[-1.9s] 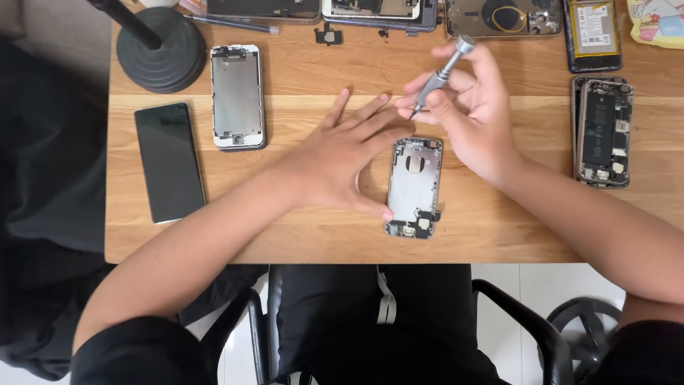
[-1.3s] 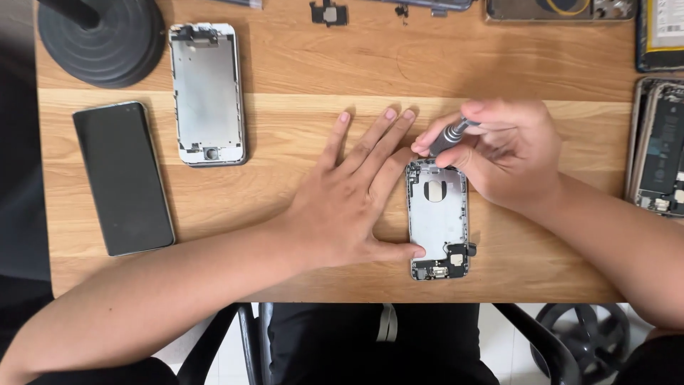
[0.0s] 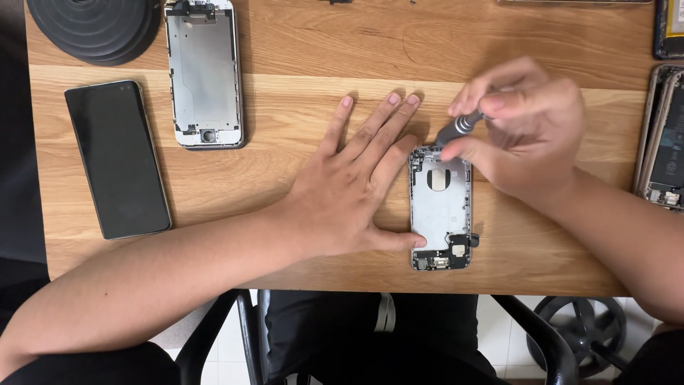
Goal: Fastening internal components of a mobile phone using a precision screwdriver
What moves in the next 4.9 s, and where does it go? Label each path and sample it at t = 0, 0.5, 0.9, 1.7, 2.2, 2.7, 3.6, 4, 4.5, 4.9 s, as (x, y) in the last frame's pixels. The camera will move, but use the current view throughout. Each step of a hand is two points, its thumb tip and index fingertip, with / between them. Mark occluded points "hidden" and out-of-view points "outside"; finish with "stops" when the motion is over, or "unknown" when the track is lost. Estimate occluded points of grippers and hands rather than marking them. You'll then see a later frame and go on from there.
gray precision screwdriver: (462, 125) (462, 117) (460, 123) (461, 118) (460, 123) (459, 121) (468, 109) (459, 110) (465, 109) (458, 112)
left hand: (428, 251)/(424, 120) (427, 248)/(422, 124) (427, 249)/(421, 122) (427, 248)/(423, 125) (427, 247)/(424, 129) (429, 249)/(425, 129) (437, 189)/(432, 145) (430, 189)/(425, 144) stops
right hand: (441, 152)/(494, 108) (487, 105)/(486, 101) (457, 162)/(479, 103) (447, 136)/(492, 98) (466, 140)/(485, 111) (455, 130)/(489, 107) (444, 130)/(492, 75) (440, 133)/(480, 78) (448, 137)/(494, 74) (441, 138)/(478, 82)

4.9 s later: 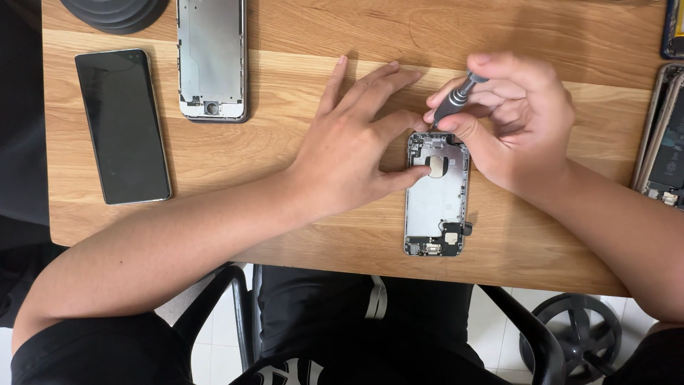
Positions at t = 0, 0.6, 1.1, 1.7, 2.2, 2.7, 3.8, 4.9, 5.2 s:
gray precision screwdriver: (457, 96) (455, 107) (495, 91) (488, 103) (474, 126) (473, 138) (474, 133) (489, 119) (493, 126)
left hand: (425, 174)/(421, 130) (425, 176)/(420, 130) (435, 161)/(434, 153) (430, 200)/(434, 148) (418, 237)/(433, 106) (418, 237)/(434, 107) (417, 236)/(434, 108) (434, 195)/(440, 135) (434, 174)/(432, 167)
right hand: (440, 123)/(479, 65) (440, 131)/(472, 85) (465, 109)/(545, 47) (461, 120)/(527, 66) (453, 143)/(486, 110) (492, 165)/(484, 141) (483, 134)/(490, 125) (466, 149)/(529, 87) (482, 161)/(542, 90)

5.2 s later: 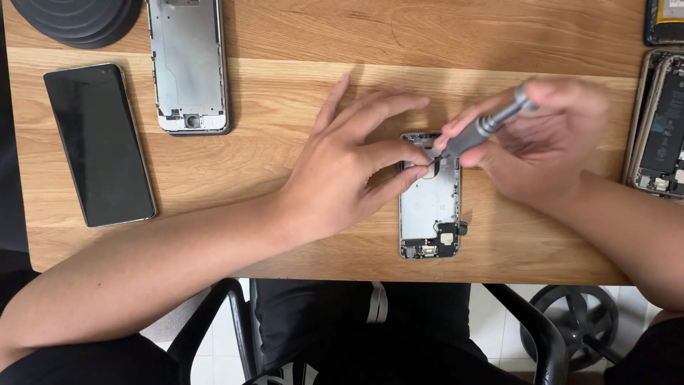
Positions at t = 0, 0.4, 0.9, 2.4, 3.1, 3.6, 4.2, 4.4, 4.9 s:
gray precision screwdriver: (484, 126) (464, 107) (457, 130) (469, 113) (465, 120) (480, 97) (487, 102) (494, 82) (443, 105)
left hand: (427, 176)/(424, 170) (427, 195)/(420, 191) (417, 232)/(405, 126) (415, 229)/(406, 127) (414, 229)/(404, 128) (415, 227)/(406, 129) (426, 178)/(423, 169) (425, 190)/(424, 184) (413, 217)/(389, 127)
right hand: (475, 162)/(533, 88) (446, 124)/(486, 82) (481, 121)/(469, 127) (454, 137)/(506, 94) (461, 133)/(497, 105) (453, 118)/(514, 64) (459, 128)/(531, 55) (468, 119)/(539, 29) (425, 116)/(469, 79)

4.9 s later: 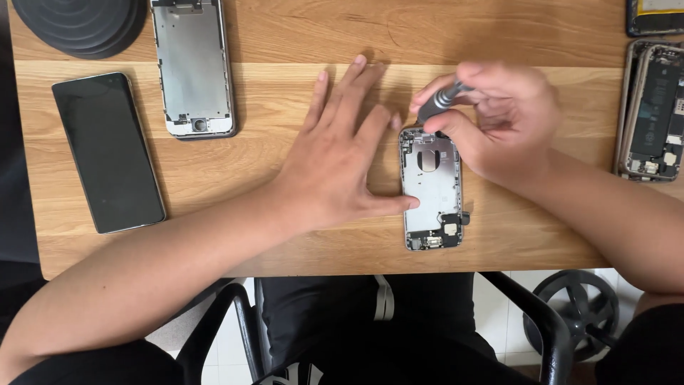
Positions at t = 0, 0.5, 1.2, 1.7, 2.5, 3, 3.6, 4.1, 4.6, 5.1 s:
gray precision screwdriver: (442, 98) (432, 107) (435, 113) (438, 104) (437, 106) (433, 103) (438, 109) (455, 81) (498, 56) (498, 103)
left hand: (418, 209)/(390, 124) (415, 213)/(390, 118) (416, 216)/(394, 114) (415, 215)/(395, 109) (416, 214)/(391, 122) (416, 215)/(398, 105) (415, 215)/(394, 115) (420, 206)/(397, 128) (425, 171)/(427, 164) (428, 203)/(431, 148)
right hand: (425, 111)/(467, 72) (416, 121)/(448, 88) (420, 141)/(447, 100) (441, 110)/(462, 85) (420, 142)/(462, 89) (451, 103)/(451, 85) (444, 100)/(456, 92) (434, 109)/(487, 38) (476, 77)/outside (474, 120)/(524, 78)

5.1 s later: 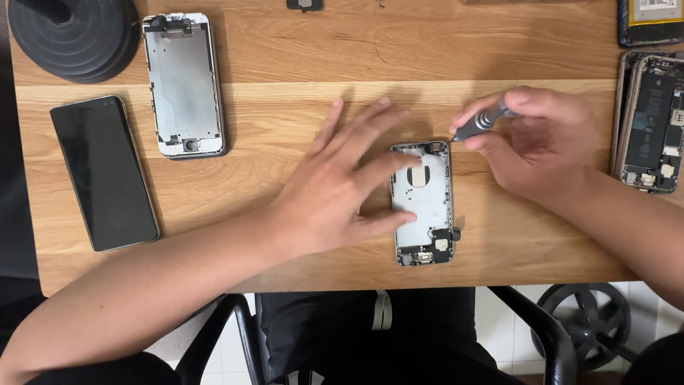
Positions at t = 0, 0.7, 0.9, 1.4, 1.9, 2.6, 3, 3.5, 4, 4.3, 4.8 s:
gray precision screwdriver: (483, 120) (473, 138) (483, 137) (478, 131) (480, 126) (475, 126) (473, 131) (475, 122) (473, 129) (476, 115) (478, 110)
left hand: (417, 220)/(419, 164) (406, 253)/(419, 127) stops
right hand: (461, 136)/(506, 97) (452, 178)/(487, 134) (468, 143)/(490, 138) (456, 171)/(514, 119) (473, 135)/(504, 108) (480, 136)/(498, 113) (449, 167)/(494, 120) (487, 128)/(497, 103) (460, 138)/(492, 121) (457, 134)/(503, 92) (462, 135)/(507, 84)

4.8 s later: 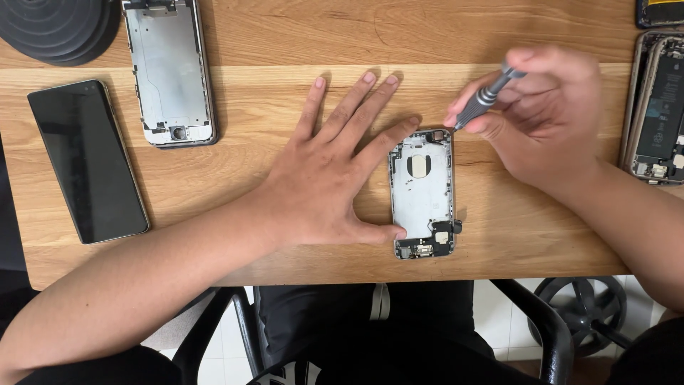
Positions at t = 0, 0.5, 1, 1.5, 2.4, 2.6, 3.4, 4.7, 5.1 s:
gray precision screwdriver: (484, 97) (475, 137) (470, 141) (473, 126) (477, 139) (482, 137) (475, 131) (473, 118) (482, 129)
left hand: (406, 244)/(418, 115) (425, 186)/(423, 174) (427, 194)/(428, 166) (418, 198)/(419, 193) (411, 229)/(412, 126) (412, 228)/(413, 125) (411, 227)/(410, 122) (410, 228)/(412, 122) (426, 199)/(428, 169)
right hand: (466, 125)/(517, 69) (449, 164)/(519, 107) (448, 170)/(513, 111) (453, 151)/(482, 110) (477, 143)/(492, 140) (463, 147)/(506, 130) (471, 145)/(494, 121) (463, 139)/(487, 94) (458, 148)/(531, 94)

